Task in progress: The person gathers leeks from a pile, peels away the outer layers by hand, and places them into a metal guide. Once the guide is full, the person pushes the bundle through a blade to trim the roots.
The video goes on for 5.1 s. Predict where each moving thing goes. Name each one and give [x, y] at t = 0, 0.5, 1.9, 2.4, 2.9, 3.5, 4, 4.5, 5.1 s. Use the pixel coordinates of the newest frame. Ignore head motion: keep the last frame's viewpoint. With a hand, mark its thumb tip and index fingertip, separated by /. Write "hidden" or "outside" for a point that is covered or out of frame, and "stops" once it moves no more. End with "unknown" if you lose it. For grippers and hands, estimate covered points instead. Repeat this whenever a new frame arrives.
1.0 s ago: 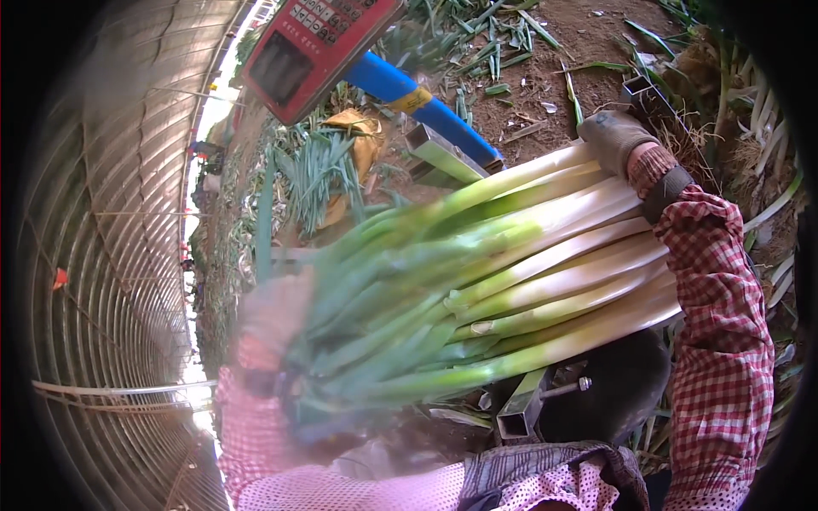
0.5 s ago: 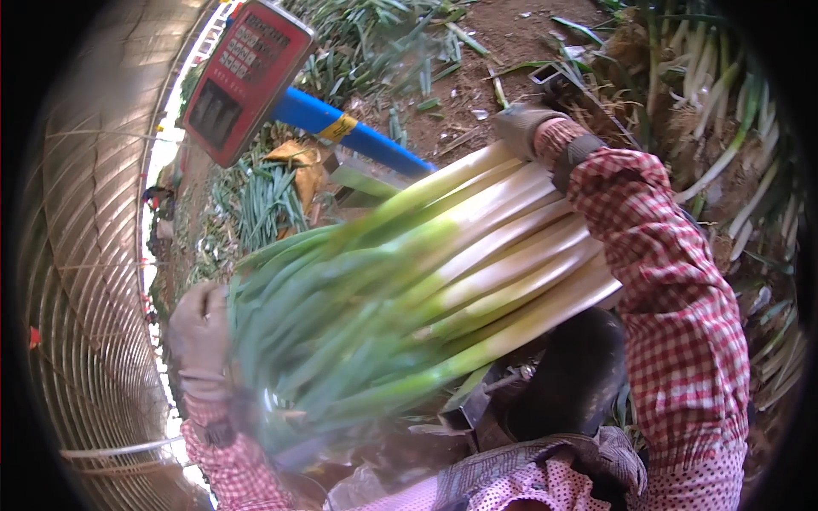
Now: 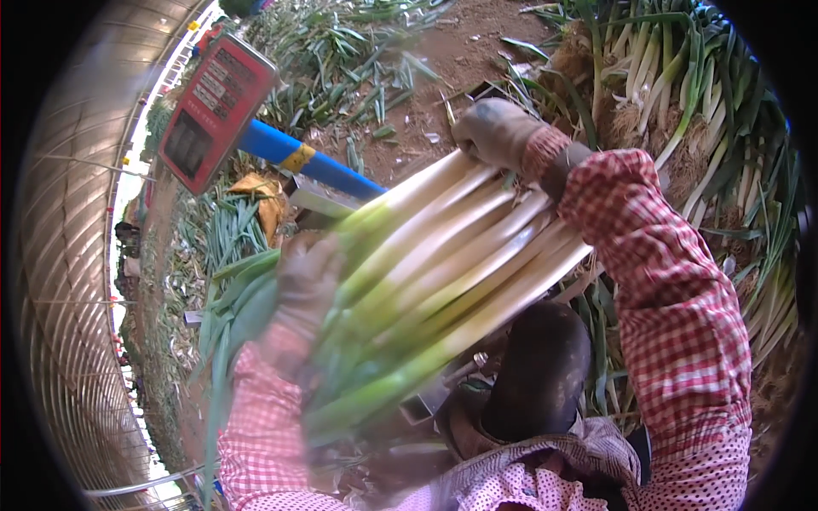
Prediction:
bundle of peeled leeks: [403, 287] [407, 286] [431, 262] stops
leek with roots: hidden hidden [758, 289] [765, 286] [749, 247] [704, 262] [701, 246] [707, 232] [697, 267]
leek with roots: hidden hidden hidden hidden [671, 294] [713, 305] [706, 316] [695, 288] hidden
left hand: [337, 261]/[336, 240] [351, 264]/[349, 255] [686, 210]/[666, 198] [707, 340]/[702, 334] [729, 302]/[719, 309] [704, 298]/[700, 310] [704, 276]/[703, 283] [715, 237]/[715, 253] [702, 276]/[698, 284]
right hand: [475, 153]/[472, 149] [486, 172]/[487, 168] [702, 327]/[709, 315] [738, 331]/[738, 328] [672, 331]/[684, 324] [705, 327]/[700, 321] [701, 379]/[694, 342] [646, 394]/[650, 378] [746, 341]/[756, 320]

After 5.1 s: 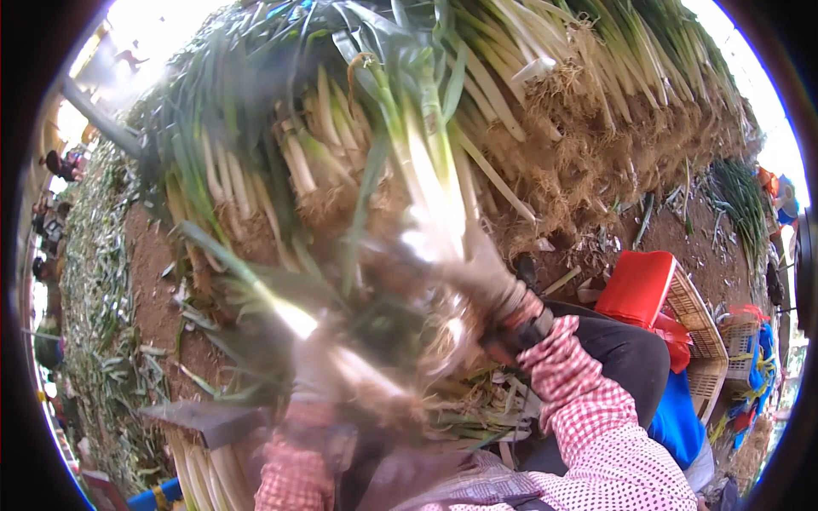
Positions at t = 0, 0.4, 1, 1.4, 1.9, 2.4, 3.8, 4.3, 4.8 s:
leek with roots: [300, 322] [325, 327] [321, 371] [272, 364] [340, 358] [344, 337] [361, 301] [404, 365] [480, 420]
thick leek with roots: [441, 198] [435, 260] [338, 373] [278, 366] [353, 367] [356, 340] [374, 304] [407, 364] [478, 412]
slender leek: [412, 179] [407, 271] [361, 305] [371, 300] [385, 377] [373, 355] [398, 312] [416, 369] [481, 430]
left hand: [318, 312]/[330, 315] [360, 343]/[351, 328] [370, 393]/[368, 380] [298, 382]/[316, 362] [361, 361]/[393, 351] [377, 333]/[390, 327] [391, 283]/[397, 287] [456, 352]/[442, 357] [397, 333]/[387, 328]
right hand: [434, 259]/[438, 211] [438, 324]/[458, 291] [402, 369]/[400, 360] [400, 331]/[404, 305] [434, 366]/[432, 367] [423, 409]/[435, 398] [519, 451]/[530, 451] [443, 420]/[446, 376] [519, 453]/[508, 423]

